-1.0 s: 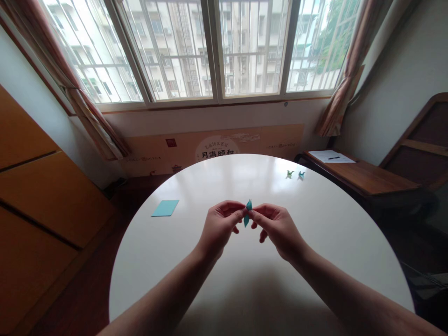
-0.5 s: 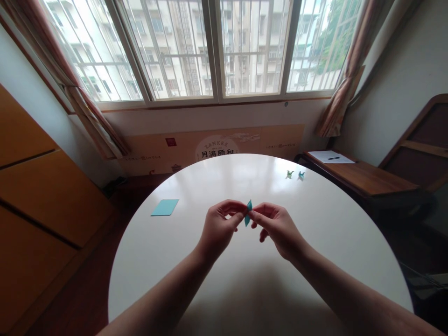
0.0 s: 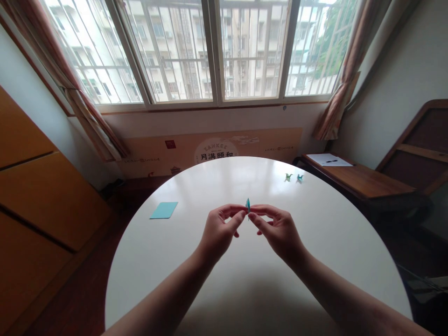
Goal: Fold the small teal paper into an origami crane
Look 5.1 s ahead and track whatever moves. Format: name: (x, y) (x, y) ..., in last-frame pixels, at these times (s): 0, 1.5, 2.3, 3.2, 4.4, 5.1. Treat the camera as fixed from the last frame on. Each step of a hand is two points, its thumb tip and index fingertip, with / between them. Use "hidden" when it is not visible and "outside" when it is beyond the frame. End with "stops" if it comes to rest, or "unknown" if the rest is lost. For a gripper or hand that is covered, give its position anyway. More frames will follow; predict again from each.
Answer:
left hand: (247, 213)/(249, 211) (247, 220)/(250, 213) (249, 215)/(243, 210) (247, 214)/(247, 216) (246, 216)/(250, 216) (248, 214)/(240, 217)

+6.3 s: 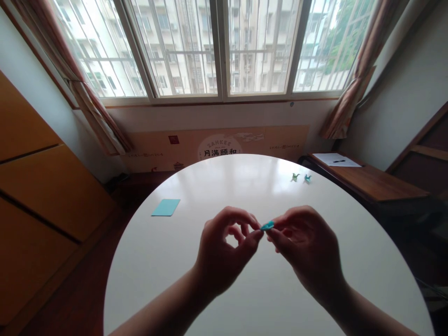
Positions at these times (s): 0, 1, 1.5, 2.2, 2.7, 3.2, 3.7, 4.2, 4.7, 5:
partly folded teal paper crane: (267, 227) (261, 214) (258, 212) (257, 213) (257, 216) (257, 220) (258, 217) (254, 215) stops
left hand: (260, 230)/(255, 229) (257, 222)/(259, 220) (261, 220)/(257, 218) (258, 220)/(256, 223) (253, 221)/(258, 223) (255, 221)/(258, 226) (258, 219)/(257, 219) (254, 215)/(256, 218) (258, 219)/(258, 221) (258, 221)/(256, 222)
right hand: (267, 232)/(280, 226) (262, 219)/(272, 220) (258, 225)/(263, 217) (256, 226)/(260, 216) (257, 222)/(263, 213) (259, 217)/(257, 212) (258, 220)/(261, 207) (258, 216)/(251, 219) (256, 219)/(251, 219) (257, 220)/(250, 216)

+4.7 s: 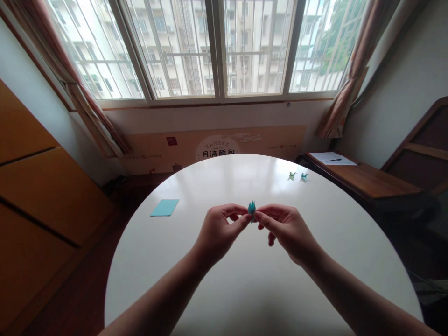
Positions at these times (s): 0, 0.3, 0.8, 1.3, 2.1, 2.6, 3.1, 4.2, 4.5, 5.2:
left hand: (254, 214)/(255, 217) (254, 216)/(253, 218) (256, 217)/(251, 219) (256, 215)/(257, 212) (253, 210)/(254, 216) (249, 217)/(254, 207) (248, 215)/(254, 220) (258, 217)/(250, 230) (259, 216)/(257, 213) (255, 211)/(256, 218)
right hand: (253, 215)/(248, 215) (253, 216)/(247, 213) (253, 217)/(252, 219) (254, 217)/(253, 215) (253, 219)/(261, 212) (255, 218)/(261, 212) (258, 220)/(259, 210) (262, 217)/(264, 220) (262, 216)/(264, 217) (254, 214)/(252, 214)

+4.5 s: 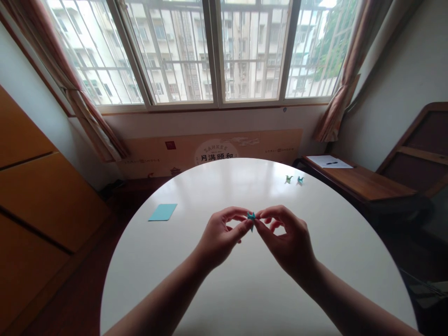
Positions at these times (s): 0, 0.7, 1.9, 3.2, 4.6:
left hand: (255, 220)/(253, 217) (251, 215)/(252, 222) (249, 216)/(250, 224) (250, 224)/(249, 226) (248, 215)/(246, 221)
right hand: (257, 220)/(259, 221) (250, 218)/(248, 219) (249, 218)/(248, 223) (248, 223)/(247, 226) (246, 220)/(242, 223)

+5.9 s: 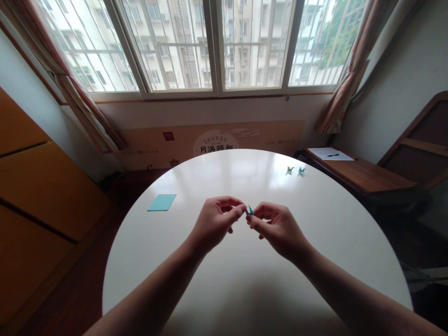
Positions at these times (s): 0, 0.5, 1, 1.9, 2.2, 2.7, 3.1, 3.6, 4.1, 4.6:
right hand: (245, 217)/(249, 224) (247, 216)/(251, 224) (246, 213)/(246, 216) (250, 211)/(240, 222) (248, 211)/(248, 218) (247, 212)/(245, 215) (247, 217)/(247, 222) (249, 216)/(248, 222) (256, 198)/(243, 215) (251, 207)/(253, 216)

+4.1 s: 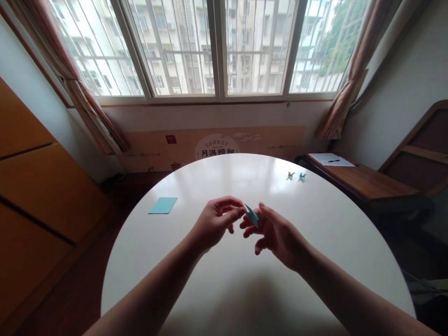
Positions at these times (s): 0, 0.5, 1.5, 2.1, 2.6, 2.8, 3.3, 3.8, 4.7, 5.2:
partly folded teal paper crane: (251, 216) (254, 216) (250, 222) (254, 221) (263, 218) (267, 214) (256, 211) (253, 211) (251, 222) (251, 223)
left hand: (249, 210)/(245, 213) (248, 211)/(247, 209) (241, 226)/(246, 228) (248, 226)/(253, 231) (255, 229)/(260, 228) (254, 221)/(257, 225) (255, 215)/(253, 218) (251, 211)/(249, 213) (250, 211)/(249, 211) (248, 219)/(247, 222)
right hand: (257, 204)/(244, 220) (252, 213)/(254, 222) (249, 226)/(249, 231) (254, 225)/(251, 225) (259, 221)/(258, 224) (262, 213)/(263, 224) (257, 215)/(253, 214) (253, 216)/(253, 223) (252, 221)/(246, 227) (249, 225)/(252, 232)

